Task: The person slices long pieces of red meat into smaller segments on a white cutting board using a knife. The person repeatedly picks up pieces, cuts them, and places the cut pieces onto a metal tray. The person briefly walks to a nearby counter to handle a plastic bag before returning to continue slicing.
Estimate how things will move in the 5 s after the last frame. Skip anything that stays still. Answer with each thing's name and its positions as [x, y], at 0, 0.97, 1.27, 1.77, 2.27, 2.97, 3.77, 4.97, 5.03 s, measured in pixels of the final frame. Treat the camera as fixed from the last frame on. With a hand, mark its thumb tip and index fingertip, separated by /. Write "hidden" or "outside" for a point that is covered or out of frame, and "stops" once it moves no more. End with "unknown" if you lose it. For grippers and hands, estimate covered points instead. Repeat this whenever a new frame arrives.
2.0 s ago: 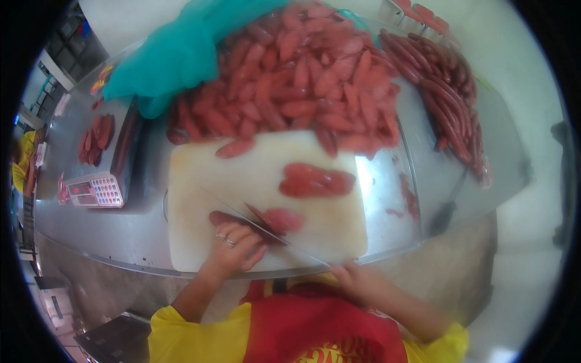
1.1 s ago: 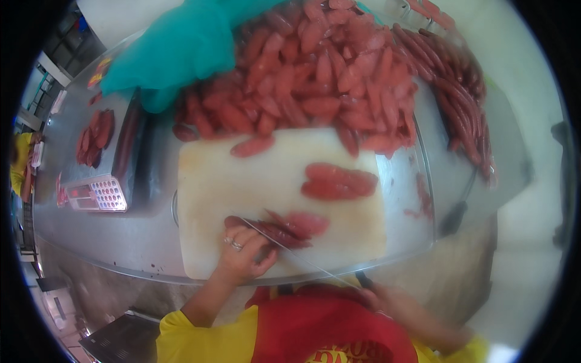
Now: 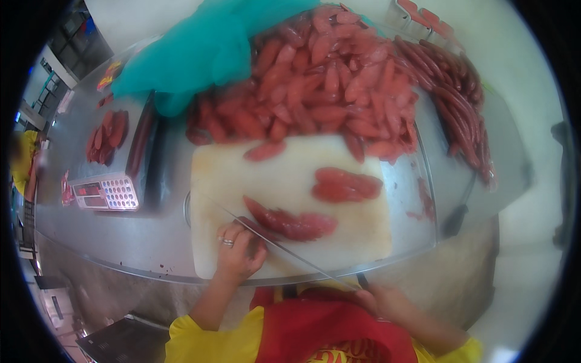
long kitchen knife: [304, 260] [412, 218] [418, 225] [428, 221] [442, 206] [473, 218] [475, 223] [390, 255] [392, 256]
partly sliced red sausage: [283, 227] [329, 160] [354, 101] hidden hidden hidden hidden hidden hidden
small stack of red sausage slices: [346, 185] [363, 164] hidden hidden hidden hidden hidden hidden hidden
long red sausage: hidden hidden hidden [449, 128] [449, 128] [449, 128] [428, 126] [299, 233] [298, 233]
left hand: [257, 242]/[255, 233] [341, 177]/[298, 136] [368, 117]/[340, 80] [395, 57]/[379, 26] [364, 205]/[375, 166] [427, 89]/[413, 74] [431, 115]/[422, 115] [340, 248]/[344, 238] [340, 248]/[345, 240]
right hand: [355, 295]/[369, 295] [426, 256]/[411, 279] [429, 249]/[413, 272] [430, 259]/[416, 276] [448, 234]/[430, 253] [472, 249]/[458, 259] [472, 254]/[459, 265] [425, 269]/[429, 273] [432, 271]/[438, 276]

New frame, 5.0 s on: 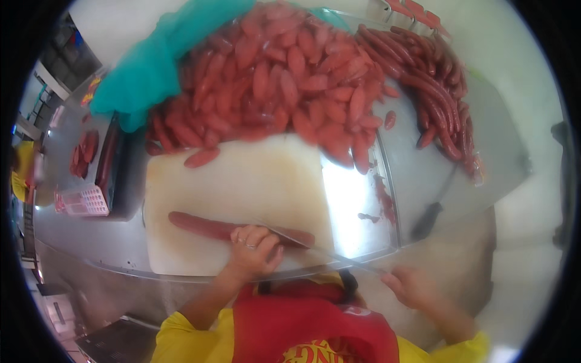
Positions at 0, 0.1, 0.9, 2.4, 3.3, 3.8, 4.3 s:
long kitchen knife: [338, 257] [339, 258] [302, 243] [304, 260] [241, 225] [255, 239] [277, 259]
long red sausage: [240, 231] [240, 231] [240, 229] [239, 227] [239, 220] stops
left hand: [278, 248]/[277, 239] [278, 248]/[278, 240] [278, 244]/[277, 236] [246, 244]/[244, 239] [234, 238]/[231, 231] [227, 238]/[224, 231] [219, 236]/[215, 227]
right hand: [377, 275]/[387, 279] [385, 279]/[397, 284] [337, 267]/[353, 272] [348, 283]/[366, 285] [277, 249]/[299, 253] [286, 264]/[308, 266] [309, 285]/[330, 287]

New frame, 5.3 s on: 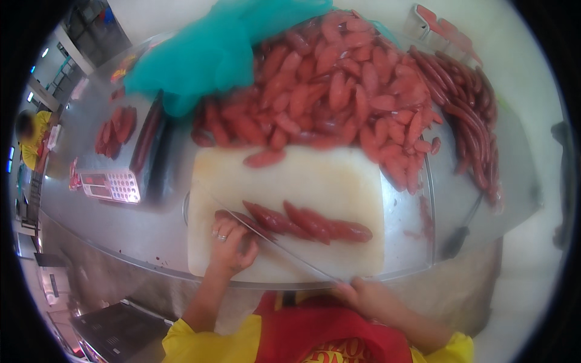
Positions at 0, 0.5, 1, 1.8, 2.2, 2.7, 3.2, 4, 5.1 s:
long kitchen knife: [292, 254] [273, 246] [254, 233] [386, 260] [389, 234] [452, 153] [465, 211] [484, 239] [410, 206]
long red sausage: [290, 225] [291, 224] [289, 222] [349, 223] [359, 184] [385, 72] hidden hidden hidden
long red sausage: hidden hidden hidden hidden hidden hidden [486, 168] [477, 170] [308, 232]
left hand: [250, 237]/[248, 230] [238, 234]/[237, 228] [236, 233]/[233, 226] [336, 208]/[312, 191] [369, 182]/[345, 156] [399, 83]/[384, 52] [391, 98]/[384, 72] [461, 166]/[470, 161] [323, 240]/[320, 222]
right hand: [334, 286]/[351, 289] [297, 265]/[315, 266] [274, 255]/[293, 260] [402, 266]/[396, 292] [400, 231]/[396, 262] [458, 171]/[440, 195] [465, 243]/[443, 257] [480, 264]/[463, 272] [425, 258]/[412, 270]

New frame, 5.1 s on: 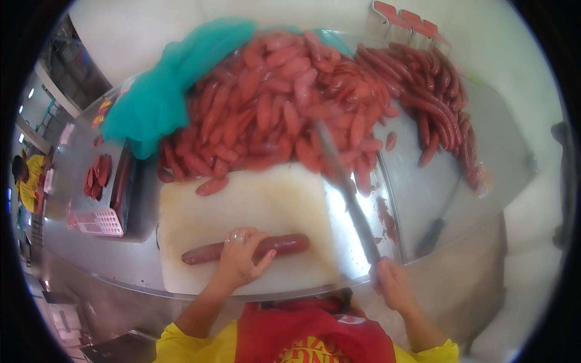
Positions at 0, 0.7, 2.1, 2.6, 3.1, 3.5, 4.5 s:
long kitchen knife: [356, 211] [318, 242] [269, 250] [301, 260] [312, 269] [266, 256] [261, 262]
long red sausage: [246, 248] [243, 249] [243, 254] [236, 250] stops
left hand: [272, 254]/[266, 238] [281, 256]/[275, 255] [279, 265]/[274, 260] [267, 263]/[261, 257] [255, 265]/[249, 259] [246, 265]/[239, 258] [238, 267]/[230, 260]
right hand: [378, 263]/[371, 275] [347, 248]/[367, 248] [302, 261]/[322, 266] [337, 273]/[357, 273] [355, 285]/[378, 281] [305, 269]/[327, 271] [286, 277]/[310, 275]

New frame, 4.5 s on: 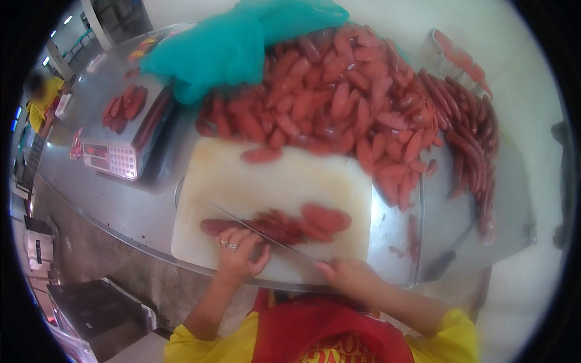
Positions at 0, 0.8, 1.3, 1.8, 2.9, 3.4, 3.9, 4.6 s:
long kitchen knife: [290, 249] [248, 231] [253, 241] [275, 262] [364, 262] [402, 168] [451, 251] [462, 280]
long red sausage: [271, 230] [271, 226] [270, 229] [269, 227] [316, 215] [387, 88] [396, 71] hidden
left hand: [263, 248]/[260, 239] [242, 246]/[240, 240] [235, 243]/[232, 236] [226, 242]/[220, 232] [330, 221]/[297, 194] [390, 109]/[373, 74] [404, 87]/[401, 62] [462, 140]/[444, 137]
right hand: [316, 269]/[335, 272] [275, 255]/[297, 258] [280, 263]/[303, 267] [309, 286]/[331, 290] [380, 262]/[375, 292] [417, 179]/[391, 213] [447, 278]/[421, 289] [455, 302]/[439, 305]

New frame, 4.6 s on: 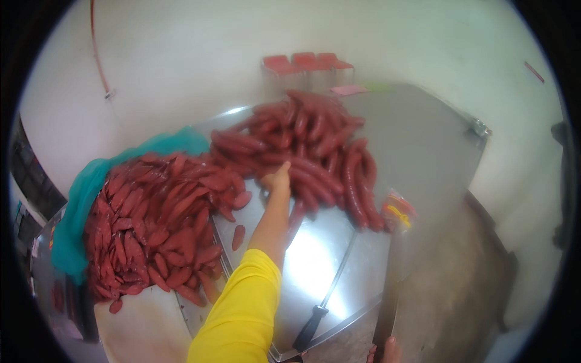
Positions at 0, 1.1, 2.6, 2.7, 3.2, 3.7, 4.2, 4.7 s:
long kitchen knife: [389, 304] outside [175, 354] [187, 361] [160, 351] [164, 357] outside outside
long red sausage: [280, 181] [147, 353] stops
left hand: [287, 162]/[273, 174] [171, 362]/[161, 349] [169, 362]/[160, 360] [168, 362]/[159, 360] outside/[159, 361] outside/[156, 360] outside/[151, 359] outside/[147, 361]
right hand: [391, 335]/[371, 348] outside outside outside outside outside outside outside

